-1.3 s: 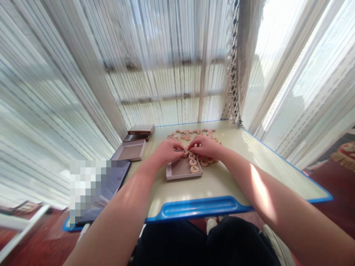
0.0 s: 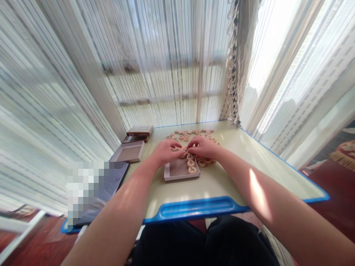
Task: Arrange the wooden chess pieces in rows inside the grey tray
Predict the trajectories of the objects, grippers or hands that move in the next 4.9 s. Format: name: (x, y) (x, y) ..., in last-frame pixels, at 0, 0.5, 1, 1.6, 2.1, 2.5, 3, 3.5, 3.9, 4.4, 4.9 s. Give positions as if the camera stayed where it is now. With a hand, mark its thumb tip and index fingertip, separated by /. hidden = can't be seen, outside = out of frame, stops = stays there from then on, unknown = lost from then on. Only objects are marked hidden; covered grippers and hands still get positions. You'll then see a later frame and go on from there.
round wooden chess piece: hidden hidden hidden hidden (174, 145) (178, 140) (183, 137) (184, 137) (185, 137) (174, 142) (179, 140)
left hand: (184, 151)/(182, 148) (178, 142)/(180, 143) (181, 141)/(181, 144) (178, 140)/(178, 146) (176, 146)/(175, 147) (181, 139)/(178, 140) (184, 139)/(184, 137) (185, 140)/(184, 136) (186, 141)/(185, 136) (175, 145)/(176, 142) (178, 144)/(180, 141)
right hand: (190, 150)/(188, 150) (187, 146)/(187, 148) (186, 145)/(188, 149) (186, 144)/(189, 149) (186, 144)/(189, 149) (186, 144)/(187, 147) (186, 140)/(187, 145) (187, 141)/(186, 136) (186, 141)/(186, 137) (190, 139)/(189, 141) (183, 145)/(181, 140)

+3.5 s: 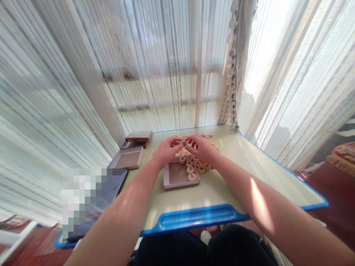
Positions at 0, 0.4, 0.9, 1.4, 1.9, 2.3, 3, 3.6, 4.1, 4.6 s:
round wooden chess piece: (184, 143) (184, 143) (173, 148) (178, 146) (177, 147) (181, 149) (174, 164) (179, 166) (183, 166) (184, 166)
left hand: (185, 145)/(183, 141) (185, 147)/(184, 141) (175, 151)/(175, 147) (178, 150)/(180, 147) (177, 151)/(178, 147) (180, 154)/(182, 149) (175, 169)/(173, 166) (178, 170)/(176, 169) (183, 169)/(179, 169) (182, 169)/(181, 168)
right hand: (186, 147)/(185, 142) (185, 147)/(186, 142) (190, 145)/(189, 146) (183, 151)/(180, 146) (183, 144)/(181, 140) (183, 154)/(181, 149) (191, 150)/(188, 147) (192, 152)/(189, 151) (193, 150)/(193, 154) (193, 150)/(195, 156)

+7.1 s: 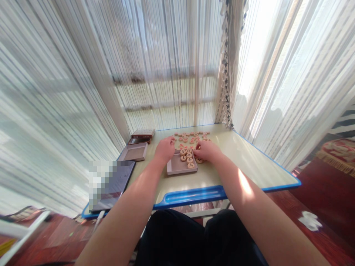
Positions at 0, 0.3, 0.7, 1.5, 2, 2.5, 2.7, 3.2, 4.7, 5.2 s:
left hand: (172, 142)/(175, 140) (175, 143)/(177, 136) (184, 142)/(185, 146) (174, 142)/(173, 143) (174, 147)/(176, 150) (177, 138)/(179, 138) (186, 134)/(189, 134) (187, 140)/(191, 141) (199, 144)/(202, 137) (199, 140)/(199, 135)
right hand: (195, 150)/(197, 150) (196, 150)/(197, 149) (190, 145)/(192, 144) (194, 147)/(197, 146) (199, 145)/(199, 147) (214, 140)/(218, 131) (216, 142)/(213, 135) (217, 145)/(213, 145) (200, 138)/(201, 138) (201, 137)/(197, 134)

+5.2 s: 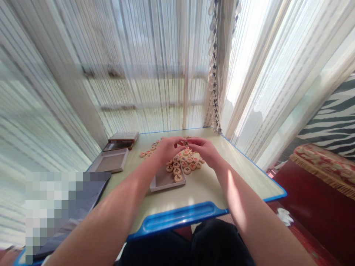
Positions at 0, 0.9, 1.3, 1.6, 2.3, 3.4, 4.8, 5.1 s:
round wooden chess piece: (185, 144) (173, 144) (164, 149) hidden hidden (166, 148) (169, 164) (169, 165)
left hand: (187, 148)/(187, 142) (176, 146)/(177, 141) (166, 148)/(166, 150) (166, 147)/(167, 147) (151, 140)/(153, 143) (168, 148)/(169, 146) (169, 168)/(170, 165) (170, 170)/(169, 168)
right hand: (189, 145)/(186, 141) (190, 146)/(188, 145) (201, 153)/(198, 154) (197, 151)/(194, 151) (198, 146)/(196, 149) (184, 148)/(185, 144) (171, 165)/(172, 165) (172, 163)/(172, 164)

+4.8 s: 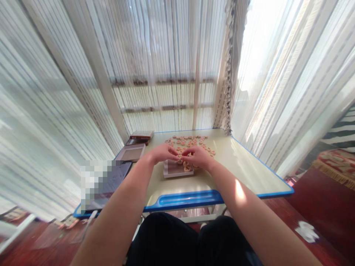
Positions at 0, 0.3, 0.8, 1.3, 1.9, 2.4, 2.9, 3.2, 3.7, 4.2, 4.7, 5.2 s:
left hand: (180, 159)/(181, 158) (180, 161)/(180, 161) (179, 162)/(177, 161) (181, 162)/(178, 161) (182, 161)/(178, 160) (181, 162)/(178, 160) (181, 163)/(177, 160) (182, 162)/(177, 161) (182, 162)/(177, 161) (182, 163)/(177, 161) (183, 153)/(180, 150) (174, 138)/(175, 141)
right hand: (182, 158)/(182, 158) (183, 156)/(182, 157) (185, 153)/(183, 153) (188, 151)/(186, 153) (188, 150)/(187, 152) (189, 151)/(187, 153) (190, 151)/(188, 153) (190, 150)/(188, 153) (190, 150)/(189, 153) (190, 150)/(189, 153) (207, 139)/(207, 134) (194, 138)/(194, 136)

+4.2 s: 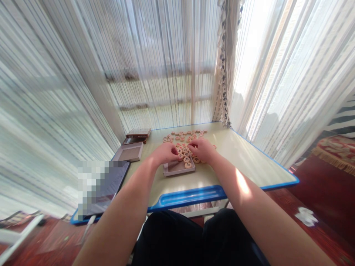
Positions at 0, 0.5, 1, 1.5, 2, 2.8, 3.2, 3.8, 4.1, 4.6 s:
round wooden chess piece: hidden hidden hidden hidden hidden hidden (202, 131) (202, 131) (200, 130) (195, 127)
left hand: (182, 159)/(177, 158) (183, 150)/(179, 147) (172, 135)/(173, 138) (183, 134)/(189, 133) (185, 138)/(185, 139) (181, 134)/(183, 134) (183, 137)/(183, 135) (184, 133)/(186, 134) (186, 132)/(187, 133) (195, 129)/(196, 127)
right hand: (190, 146)/(189, 149) (207, 133)/(207, 128) (194, 133)/(193, 131) (190, 137)/(189, 137) (188, 134)/(184, 134) (202, 126)/(200, 124) (209, 133)/(206, 131) (207, 135)/(203, 135) (202, 132)/(200, 132) (196, 127)/(198, 126)

